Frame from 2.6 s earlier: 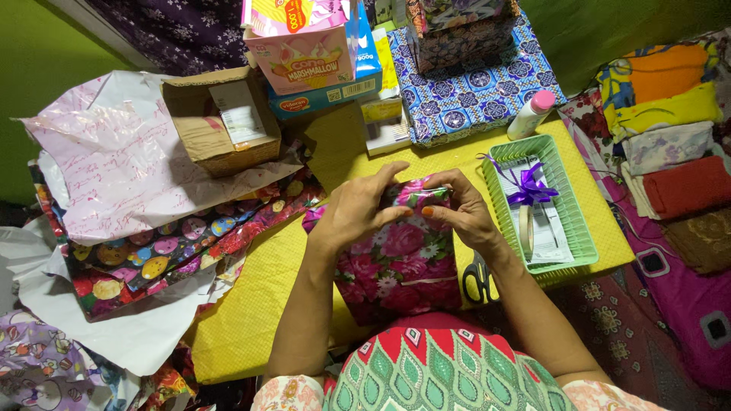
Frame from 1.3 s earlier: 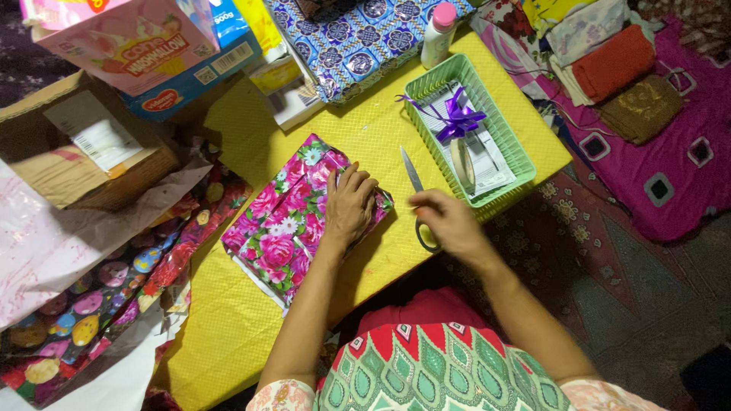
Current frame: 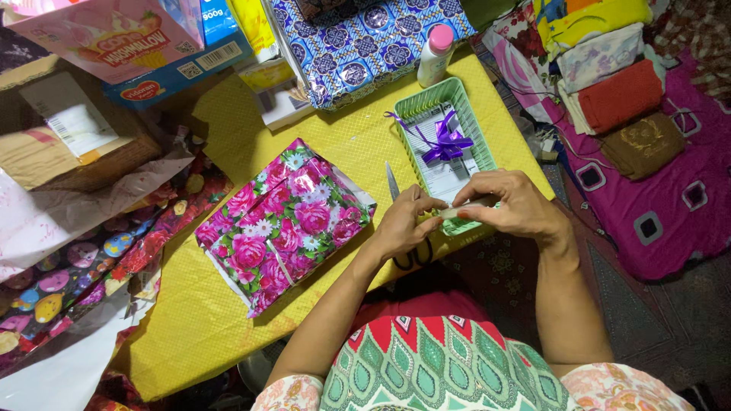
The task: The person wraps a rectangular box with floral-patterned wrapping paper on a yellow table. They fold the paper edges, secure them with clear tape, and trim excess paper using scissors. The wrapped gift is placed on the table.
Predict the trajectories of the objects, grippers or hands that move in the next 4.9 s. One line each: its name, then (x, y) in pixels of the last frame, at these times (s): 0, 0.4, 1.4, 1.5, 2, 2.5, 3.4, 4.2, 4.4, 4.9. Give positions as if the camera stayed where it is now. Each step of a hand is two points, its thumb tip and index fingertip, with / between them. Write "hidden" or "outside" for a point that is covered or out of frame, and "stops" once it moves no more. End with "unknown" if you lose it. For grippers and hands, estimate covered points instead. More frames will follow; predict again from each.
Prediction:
roll of clear tape: (463, 210) (476, 191) (448, 203) (446, 203) (448, 197) (447, 197) (451, 201) (439, 211) (440, 214) (432, 212)
left hand: (439, 223)/(442, 208) (428, 222)/(428, 222) (413, 206)/(424, 205) (411, 204)/(419, 198) (427, 217)/(428, 195) (413, 205)/(416, 203) (413, 215)/(415, 207) (405, 213)/(403, 213) (392, 211)/(393, 208) (400, 214)/(398, 212)
right hand: (461, 215)/(459, 205) (465, 196)/(468, 186) (460, 206)/(458, 197) (460, 206)/(457, 196) (461, 186)/(457, 179) (459, 171)/(454, 170) (468, 169)/(463, 172) (445, 187)/(443, 184) (450, 184)/(446, 184) (436, 189)/(435, 185)

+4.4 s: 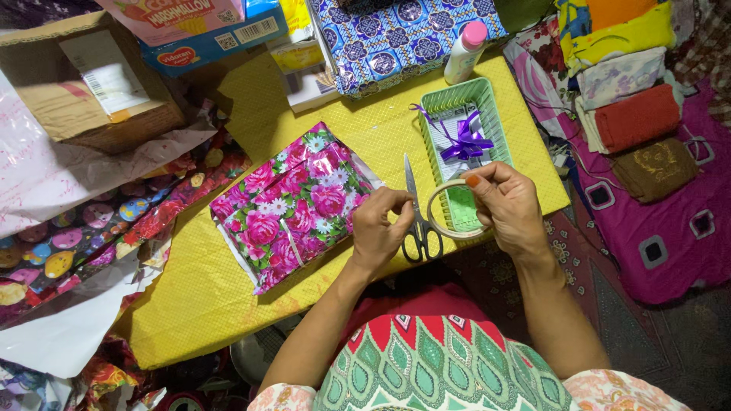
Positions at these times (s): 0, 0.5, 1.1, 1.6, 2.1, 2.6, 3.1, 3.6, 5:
roll of clear tape: (458, 209) (450, 206) (458, 215) (445, 210) (439, 218) (436, 220) (431, 189) (440, 179) (431, 220)
left hand: (409, 202)/(410, 199) (416, 205)/(414, 203) (404, 202)/(409, 198) (425, 221)/(437, 221) (419, 223)/(432, 225) (417, 224)/(422, 231) (396, 200)/(400, 178) (403, 209)/(408, 180) (422, 223)/(420, 227)
right hand: (471, 178)/(467, 179) (457, 182)/(456, 179) (475, 179)/(471, 186) (469, 182)/(463, 199) (461, 198)/(456, 209) (456, 208)/(456, 215) (440, 203)/(446, 204) (421, 206)/(435, 200) (443, 219)/(436, 216)

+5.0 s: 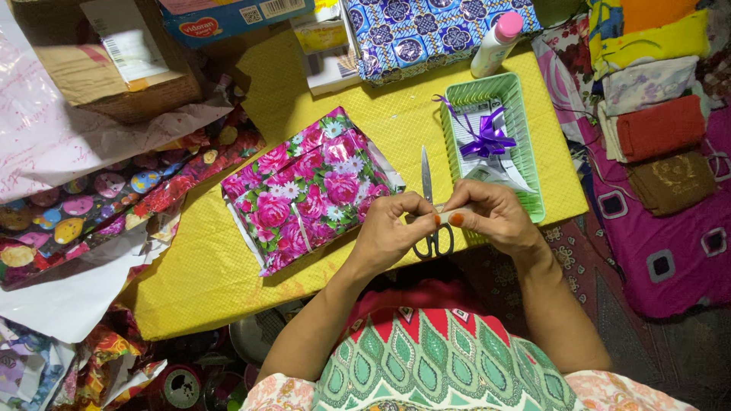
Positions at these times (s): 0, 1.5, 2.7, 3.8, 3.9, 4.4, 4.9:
left hand: (436, 220)/(433, 223) (417, 212)/(420, 220) (422, 224)/(429, 222) (419, 225)/(432, 221) (418, 225)/(432, 222) (418, 221)/(426, 224) (415, 220)/(429, 219)

